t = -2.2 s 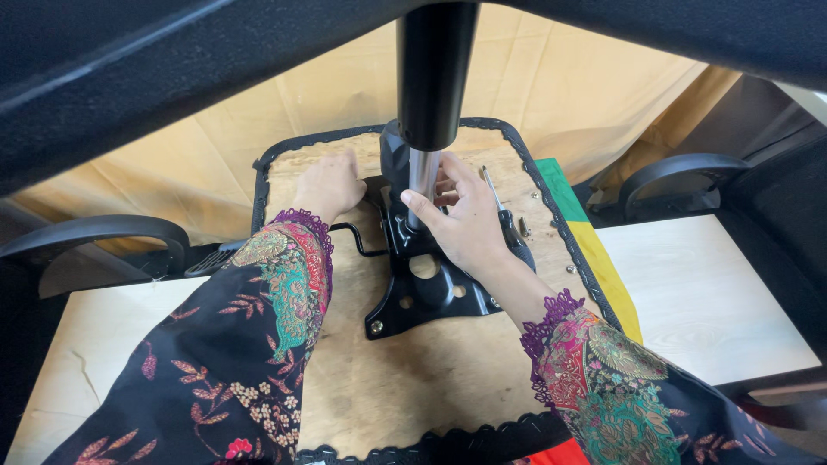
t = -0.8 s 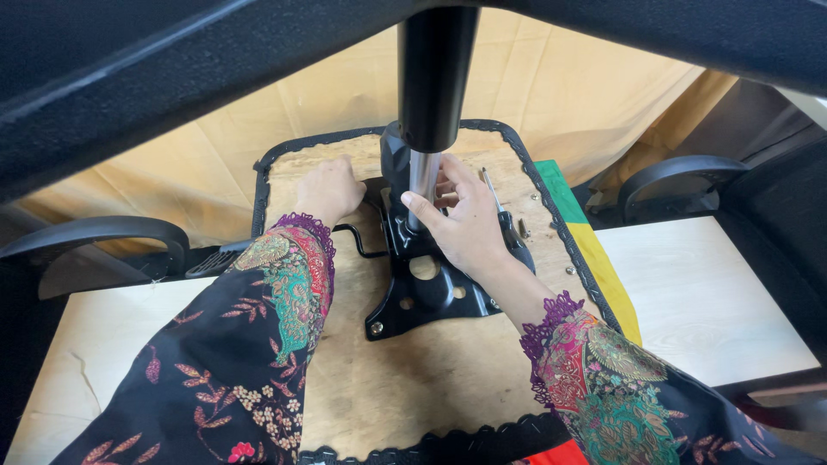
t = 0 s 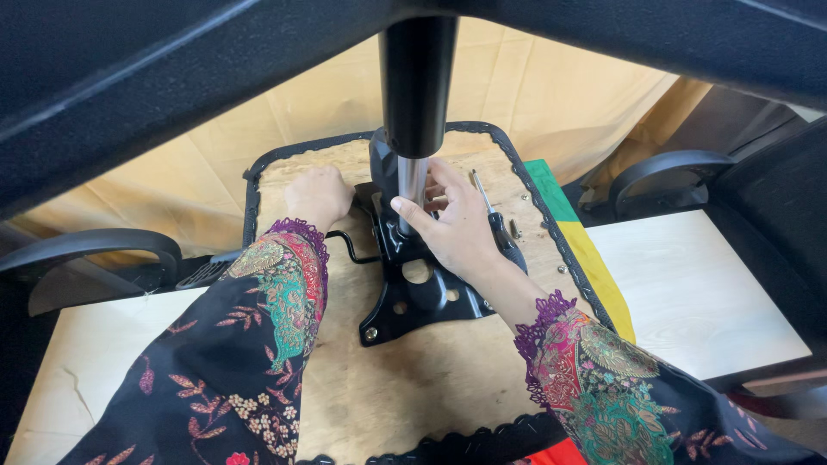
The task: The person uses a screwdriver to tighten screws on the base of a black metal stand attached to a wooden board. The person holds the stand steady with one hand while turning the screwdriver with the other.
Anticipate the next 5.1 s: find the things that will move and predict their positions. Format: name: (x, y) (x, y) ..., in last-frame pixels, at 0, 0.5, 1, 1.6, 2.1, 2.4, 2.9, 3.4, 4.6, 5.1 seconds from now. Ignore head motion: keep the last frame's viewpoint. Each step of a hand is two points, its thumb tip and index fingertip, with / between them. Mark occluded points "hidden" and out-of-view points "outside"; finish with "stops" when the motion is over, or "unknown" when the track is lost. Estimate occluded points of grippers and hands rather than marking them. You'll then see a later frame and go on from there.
small metal screw: hidden hidden hidden hidden hidden hidden hidden hidden (356, 169) (405, 185)
left hand: (350, 188)/(332, 189) (346, 188)/(335, 185) (350, 193)/(335, 187) (350, 194)/(336, 186) (347, 185)/(333, 190) (349, 185)/(332, 187) (349, 181)/(330, 187) (350, 183)/(332, 183) (351, 155)/(345, 159) (392, 194)/(388, 188)
right hand: (396, 204)/(408, 168) (397, 199)/(410, 170) (397, 197)/(409, 165) (397, 198)/(409, 165) (396, 199)/(408, 164) (395, 198)/(409, 163) (395, 198)/(409, 163) (397, 198)/(409, 164) (402, 201)/(414, 169) (446, 182)/(450, 180)

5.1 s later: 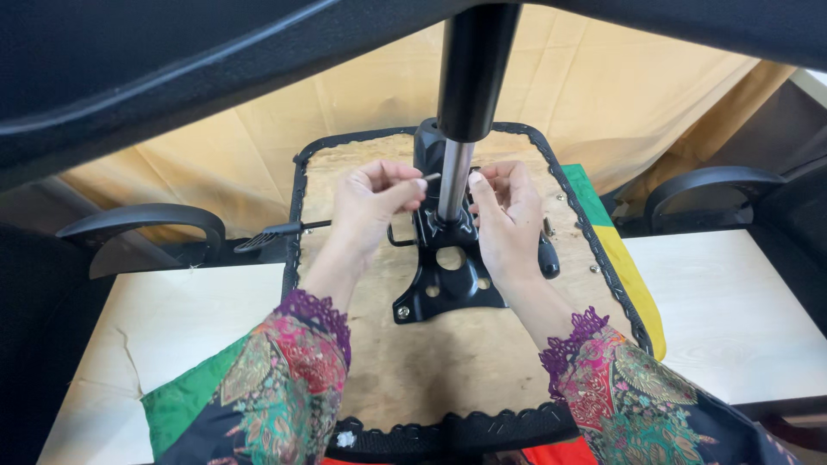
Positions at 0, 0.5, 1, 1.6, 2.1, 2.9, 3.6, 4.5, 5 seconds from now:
black-handled screwdriver: (543, 230) (543, 230) (543, 230) (543, 230) (539, 234) (533, 213) (620, 147) (599, 156) (590, 157)
small metal screw: (432, 177) (483, 206) hidden hidden hidden hidden (546, 223) stops
left hand: (418, 186)/(414, 179) (478, 223)/(471, 219) (501, 248)/(484, 233) (484, 222)/(431, 169) (461, 209)/(441, 184) stops
right hand: (474, 177)/(478, 174) (483, 212)/(491, 201) (566, 202)/(571, 194) (552, 206)/(557, 206) (518, 241)/(541, 228) (537, 218)/(556, 206) (644, 122)/(707, 100) (623, 124)/(670, 74) (611, 127)/(651, 67)

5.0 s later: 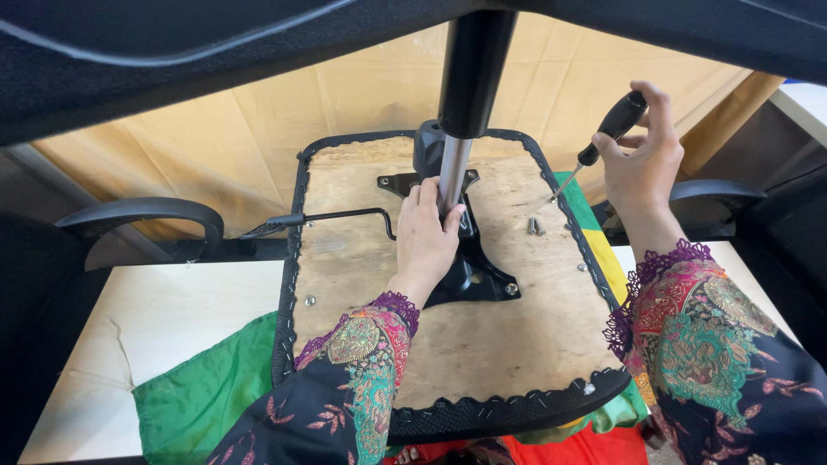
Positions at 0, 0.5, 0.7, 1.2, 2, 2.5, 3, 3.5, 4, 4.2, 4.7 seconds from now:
black-handled screwdriver: (593, 150) (588, 150) (586, 151) (580, 151) (591, 152) (582, 159) stops
right hand: (598, 139)/(634, 85) (592, 142)/(623, 84) (591, 144)/(619, 84) (584, 137)/(607, 91) (604, 118)/(618, 98) (594, 126)/(594, 108) (605, 128)/(607, 109) (590, 130)/(599, 114) (589, 127)/(594, 114) (602, 130)/(598, 115) (586, 134)/(592, 112)

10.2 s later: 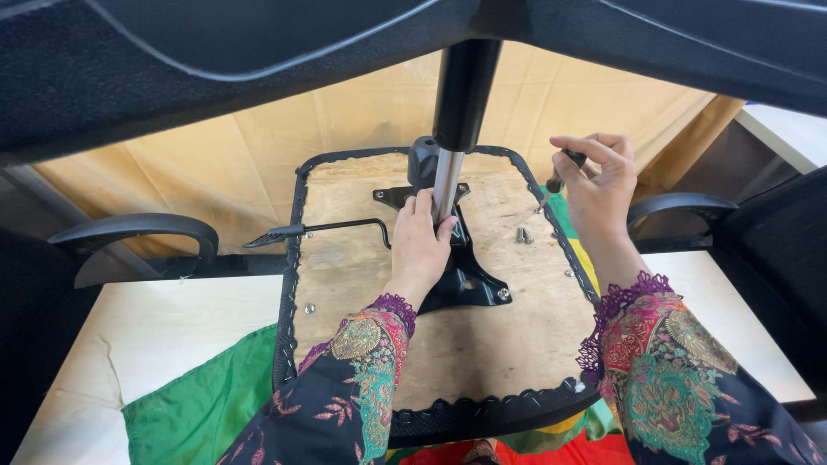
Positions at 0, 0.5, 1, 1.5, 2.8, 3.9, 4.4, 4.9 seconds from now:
black-handled screwdriver: (557, 180) (568, 177) (573, 174) (567, 174) (567, 177) (561, 178) stops
right hand: (557, 156)/(554, 142) (576, 153)/(583, 135) (601, 147)/(591, 130) (584, 147)/(579, 123) (589, 152)/(586, 131) (571, 155)/(572, 130) (559, 154)/(562, 138) (566, 156)/(566, 143)

